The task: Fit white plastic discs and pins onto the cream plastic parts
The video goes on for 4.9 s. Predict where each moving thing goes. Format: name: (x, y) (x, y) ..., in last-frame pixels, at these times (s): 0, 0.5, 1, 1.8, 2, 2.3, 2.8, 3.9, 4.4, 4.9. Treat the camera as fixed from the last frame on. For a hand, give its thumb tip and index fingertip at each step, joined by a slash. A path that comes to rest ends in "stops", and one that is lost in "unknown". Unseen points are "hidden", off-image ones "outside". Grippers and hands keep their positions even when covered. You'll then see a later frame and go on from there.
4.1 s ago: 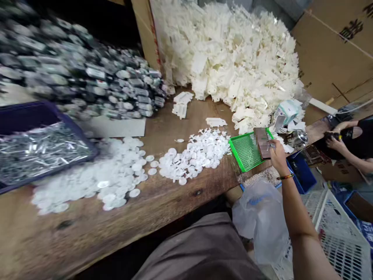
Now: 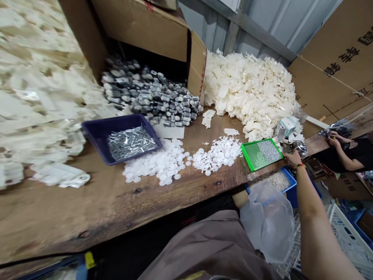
flat brown metal plate: (288, 148) (285, 150) (281, 153) stops
cream plastic housing: hidden hidden (121, 262) (105, 211) (110, 205) (116, 201) (119, 186) (146, 191) (146, 193) (149, 194)

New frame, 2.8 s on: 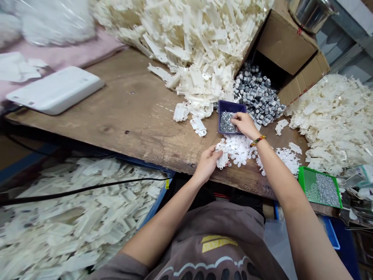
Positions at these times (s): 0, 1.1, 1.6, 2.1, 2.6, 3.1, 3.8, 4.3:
cream plastic housing: (222, 155) (233, 168) (232, 169) (233, 170) (228, 171) (216, 165) stops
left hand: (226, 151)/(225, 149) (238, 163)/(237, 160) (232, 165)/(236, 163) (238, 165)/(237, 161) (231, 167)/(230, 162) (220, 164)/(218, 157) stops
right hand: (232, 121)/(231, 124) (239, 157)/(240, 161) (239, 161)/(239, 165) (240, 160)/(239, 165) (235, 157)/(234, 166) (220, 152)/(221, 154) (220, 158)/(220, 160) (227, 156)/(228, 161)

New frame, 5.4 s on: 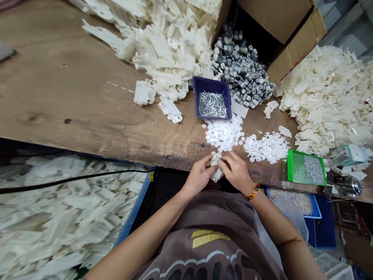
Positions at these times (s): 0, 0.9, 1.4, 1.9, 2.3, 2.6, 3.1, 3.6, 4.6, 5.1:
cream plastic housing: (216, 166) (232, 160) (233, 153) (233, 141) (239, 145) (243, 152) (247, 155) (245, 154) (241, 154) (240, 163)
cream plastic cover plate: (285, 131) (285, 131) (285, 131) (285, 131) (285, 131) (285, 131) (278, 131) (250, 153) (242, 154) (240, 160)
small silver motor: hidden hidden (245, 108) (248, 111) (239, 146) (245, 150) (250, 154) hidden hidden hidden
left hand: (222, 166)/(222, 157) (235, 160)/(237, 149) (237, 153)/(238, 146) (239, 143)/(236, 135) (243, 148)/(238, 135) (248, 155)/(245, 144) (251, 159)/(248, 150) (247, 159)/(241, 147) (242, 156)/(242, 141) (243, 168)/(246, 152)
right hand: (223, 159)/(221, 162) (235, 154)/(233, 156) (241, 111)/(238, 114) (242, 113)/(241, 114) (236, 148)/(242, 148) (278, 129)/(271, 137) (276, 128)/(274, 127) (252, 155)/(249, 148) (241, 157)/(239, 151) (243, 156)/(246, 161)

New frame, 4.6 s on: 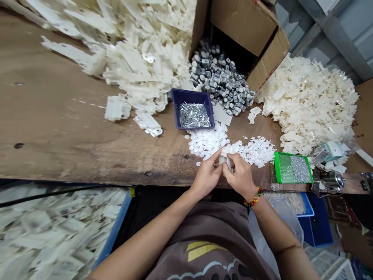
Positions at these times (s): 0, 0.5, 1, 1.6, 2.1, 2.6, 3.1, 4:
cream plastic housing: (226, 161) (224, 170) (217, 167) (212, 166) (87, 224) hidden hidden hidden
cream plastic housing: (148, 124) (148, 124) (148, 124) (148, 124) (144, 116) (168, 194) (195, 156) (192, 155)
cream plastic cover plate: (226, 160) (224, 167) (217, 164) (213, 164) (86, 222) hidden hidden hidden
left hand: (226, 163)/(226, 147) (228, 175)/(230, 158) (221, 175)/(222, 157) (217, 171)/(219, 158) (92, 234)/(92, 219) (159, 182)/(174, 185) (194, 158)/(197, 151) (192, 152)/(193, 147)
right hand: (225, 164)/(223, 158) (227, 163)/(230, 167) (217, 167)/(225, 171) (217, 167)/(219, 166) (139, 133)/(145, 125) (171, 183)/(164, 179) (198, 116)/(197, 118) (191, 142)/(193, 143)

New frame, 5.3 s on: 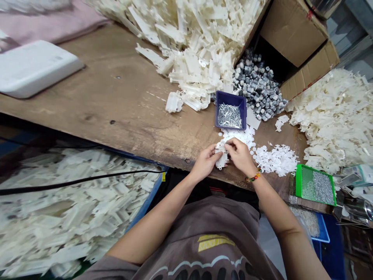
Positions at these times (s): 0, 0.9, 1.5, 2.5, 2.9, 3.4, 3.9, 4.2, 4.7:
cream plastic housing: (221, 155) (220, 154) (214, 153) (226, 173) (226, 173) (240, 177) (252, 179) (258, 183) (258, 184)
left hand: (226, 153)/(226, 148) (225, 152)/(225, 146) (218, 150)/(217, 145) (230, 169)/(229, 163) (231, 170)/(229, 162) (243, 177)/(242, 167) (255, 181)/(254, 172) (260, 186)/(259, 176) (258, 186)/(253, 174)
right hand: (227, 145)/(226, 148) (227, 147)/(227, 152) (219, 137)/(219, 139) (234, 160)/(231, 161) (230, 162)/(229, 164) (262, 153)/(260, 153) (261, 172)/(259, 171) (260, 174)/(256, 172) (261, 176)/(259, 175)

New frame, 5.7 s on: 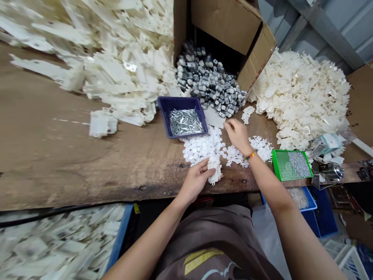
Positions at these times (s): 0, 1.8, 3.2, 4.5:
cream plastic cover plate: (246, 117) hidden (214, 162) (212, 168)
cream plastic cover plate: (249, 110) hidden (234, 129) (234, 129)
small silver motor: (227, 122) (219, 161) hidden hidden
left hand: (220, 170)/(219, 160) (220, 164)/(219, 155) (217, 166)/(217, 151) (218, 175)/(216, 156)

